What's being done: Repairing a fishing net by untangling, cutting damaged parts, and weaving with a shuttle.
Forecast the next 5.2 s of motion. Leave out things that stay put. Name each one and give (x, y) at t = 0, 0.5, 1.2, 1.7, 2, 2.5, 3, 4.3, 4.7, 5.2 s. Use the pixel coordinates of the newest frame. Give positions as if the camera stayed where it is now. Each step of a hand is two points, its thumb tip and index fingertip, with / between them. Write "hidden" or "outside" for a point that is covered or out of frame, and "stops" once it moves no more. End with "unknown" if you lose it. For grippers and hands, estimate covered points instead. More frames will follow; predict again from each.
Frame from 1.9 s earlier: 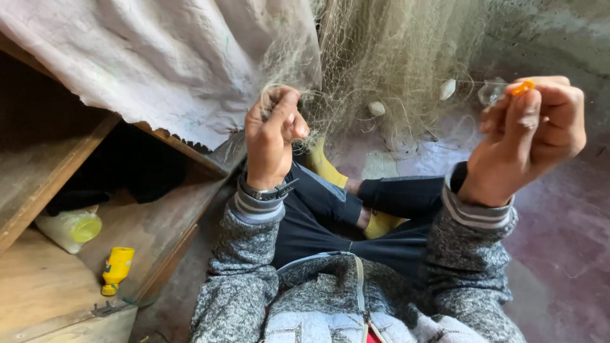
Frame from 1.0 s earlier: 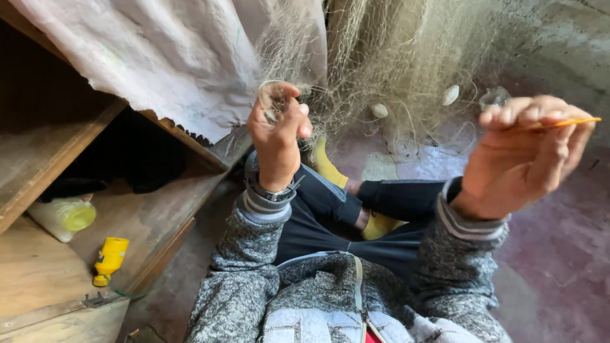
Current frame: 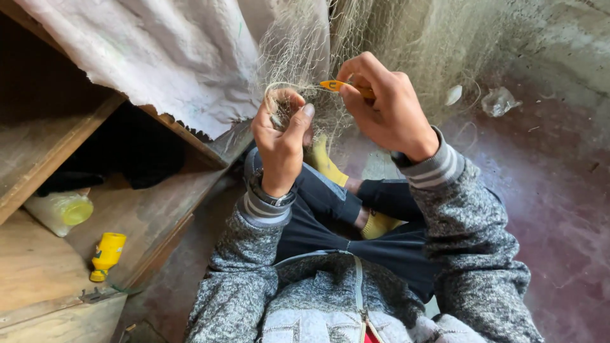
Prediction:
pale nylon fishing net: (367, 57) (367, 55) (383, 64) (397, 57) (393, 58) (398, 59) (411, 62) (407, 67) (411, 66) (405, 66)
orange-yellow netting shuttle: (349, 90) (343, 92) (329, 111) (435, 100) (409, 105) (416, 127) (438, 149) (302, 234) (295, 228) (284, 233)
left hand: (308, 107)/(302, 109) (305, 108)/(301, 106) (308, 98)/(307, 94) (290, 91)/(290, 91) (256, 61)/(267, 75) (250, 65)/(259, 83) (324, 105)/(316, 96) (292, 88)/(287, 103) (313, 103)/(308, 88) (288, 91)/(288, 87)
right hand: (343, 86)/(343, 84) (332, 94)/(329, 95) (342, 126)/(328, 118) (459, 91)/(452, 81) (427, 95)/(421, 89) (431, 120)/(425, 114) (454, 135)/(465, 116) (313, 232)/(291, 225) (318, 224)/(284, 209) (302, 233)/(271, 220)

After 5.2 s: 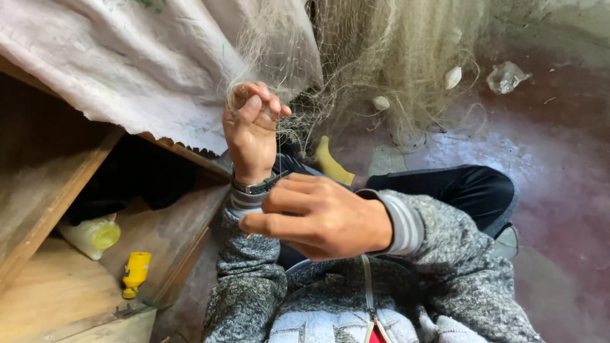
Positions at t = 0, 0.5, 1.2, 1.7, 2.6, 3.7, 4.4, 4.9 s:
pale nylon fishing net: (367, 59) (367, 61) (363, 64) (362, 65) (362, 66) (359, 67) (351, 66) (344, 47)
orange-yellow netting shuttle: (255, 233) (263, 243) (306, 210) (282, 227) (303, 197) (292, 196) (280, 76) (293, 86)
left hand: (259, 100)/(258, 96) (280, 98)/(276, 99) (247, 98)/(245, 102) (277, 102)/(265, 92) (245, 92)/(245, 104) (274, 91)/(255, 101) (264, 96)/(252, 103) (257, 98)/(247, 102)
right hand: (271, 232)/(243, 223) (282, 240)/(248, 231) (317, 210)/(290, 202) (297, 229)/(268, 220) (315, 193)/(286, 192) (307, 195)/(283, 186) (292, 61)/(285, 67) (300, 76)/(292, 75)

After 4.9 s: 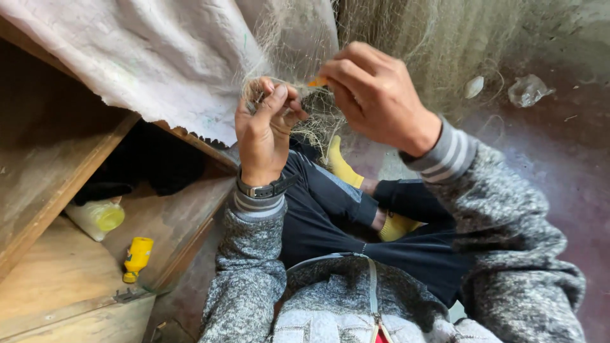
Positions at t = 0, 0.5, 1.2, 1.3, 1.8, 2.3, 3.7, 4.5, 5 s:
pale nylon fishing net: (379, 46) (383, 51) (389, 41) (382, 46) (383, 50) (384, 45) (390, 53) stops
orange-yellow netting shuttle: (324, 82) (328, 93) (385, 82) (405, 77) (354, 92) (359, 77) (352, 87) (336, 93) (333, 95)
left hand: (283, 91)/(273, 95) (291, 93)/(283, 95) (296, 92)/(294, 92) (293, 92)/(293, 94) (295, 96)/(297, 94) (295, 100)/(304, 100) (300, 98)/(299, 93) (291, 85)/(294, 89) (292, 86)/(298, 90)
right hand: (332, 73)/(324, 70) (321, 89)/(323, 82) (404, 73)/(403, 65) (417, 64)/(415, 56) (338, 100)/(331, 100) (332, 86)/(326, 95) (327, 95)/(320, 101) (329, 90)/(318, 89) (319, 91)/(321, 87)

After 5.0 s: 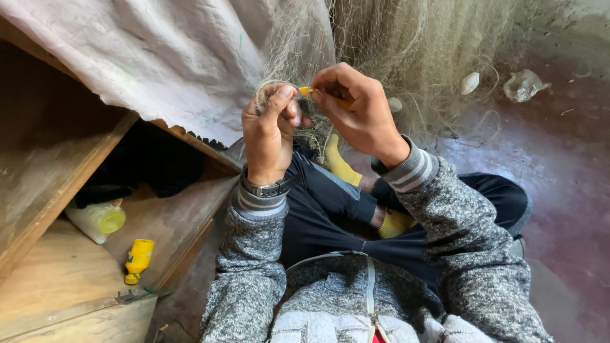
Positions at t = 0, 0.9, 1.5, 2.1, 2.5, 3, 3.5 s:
pale nylon fishing net: (379, 57) (383, 58) (382, 61) (378, 59) (385, 63) (383, 66) (395, 62)
orange-yellow netting shuttle: (327, 98) (327, 99) (322, 96) (443, 83) (351, 103) (330, 125) (339, 131)
left hand: (286, 90)/(292, 94) (289, 90)/(294, 97) (300, 95)/(301, 99) (293, 93)/(297, 102) (294, 93)/(300, 99) (305, 95)/(296, 82) (330, 88)/(330, 92)
right hand: (313, 95)/(315, 90) (317, 98)/(325, 91) (319, 101)/(306, 80) (441, 91)/(445, 83) (336, 112)/(334, 98) (324, 131)/(317, 128) (337, 131)/(321, 130)

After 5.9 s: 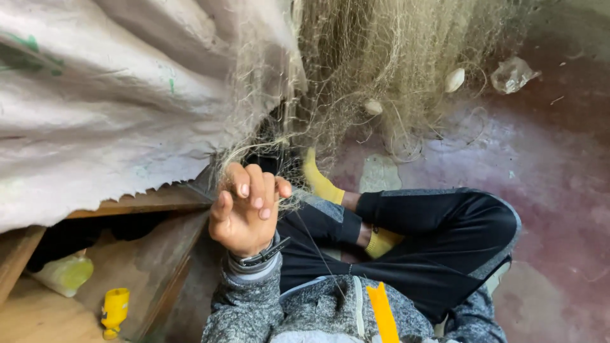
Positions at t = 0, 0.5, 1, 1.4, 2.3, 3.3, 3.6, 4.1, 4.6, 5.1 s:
pale nylon fishing net: (360, 76) (337, 80) (340, 83) (315, 96) (305, 112) (359, 103) (352, 108) (318, 123) (348, 122) (409, 140)
orange-yellow netting shuttle: (383, 314) (383, 314) (383, 314) (383, 314) (383, 314) (383, 314) (383, 314) (357, 226) (356, 159) (462, 207)
small dark-handled scissors: hidden hidden hidden (570, 212) (287, 211) (509, 252) (502, 278) stops
left hand: (224, 192)/(239, 197) (215, 204)/(233, 204) (211, 197)/(227, 200) (204, 204)/(221, 205) (206, 218)/(226, 215) (199, 165)/(210, 159) (193, 175)/(205, 171) (192, 174)/(201, 165) (256, 185)/(268, 179) (314, 211)/(327, 225)

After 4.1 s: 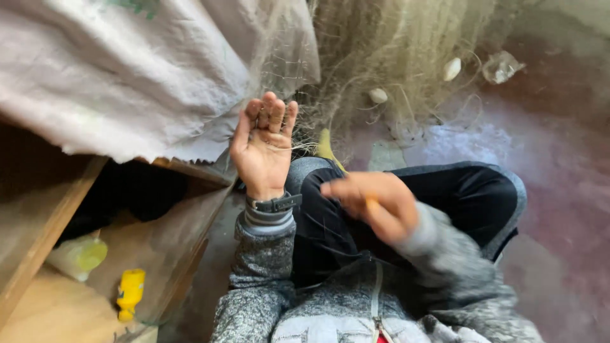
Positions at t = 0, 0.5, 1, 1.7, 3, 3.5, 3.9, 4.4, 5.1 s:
pale nylon fishing net: (362, 62) (382, 69) (435, 85) (437, 98) (423, 66) (423, 60) (422, 60) (419, 61) (406, 48)
orange-yellow netting shuttle: (370, 200) (362, 143) (459, 180) (474, 185) (514, 180) (512, 190) (510, 192) (506, 192) (471, 184)
left hand: (243, 116)/(256, 101) (297, 131)/(312, 120) (347, 160)/(360, 171) (375, 196)/(382, 192) (296, 110)/(306, 115) (333, 121)/(342, 122) (333, 118)/(338, 122) (331, 115)/(336, 118) (330, 108)/(348, 105)
right hand: (373, 202)/(324, 191) (373, 128)/(348, 123) (528, 169)/(522, 138) (551, 165)/(540, 145) (546, 147)/(528, 133) (540, 140)/(520, 128) (539, 138)/(517, 124) (537, 136)/(510, 125) (484, 135)/(464, 131)

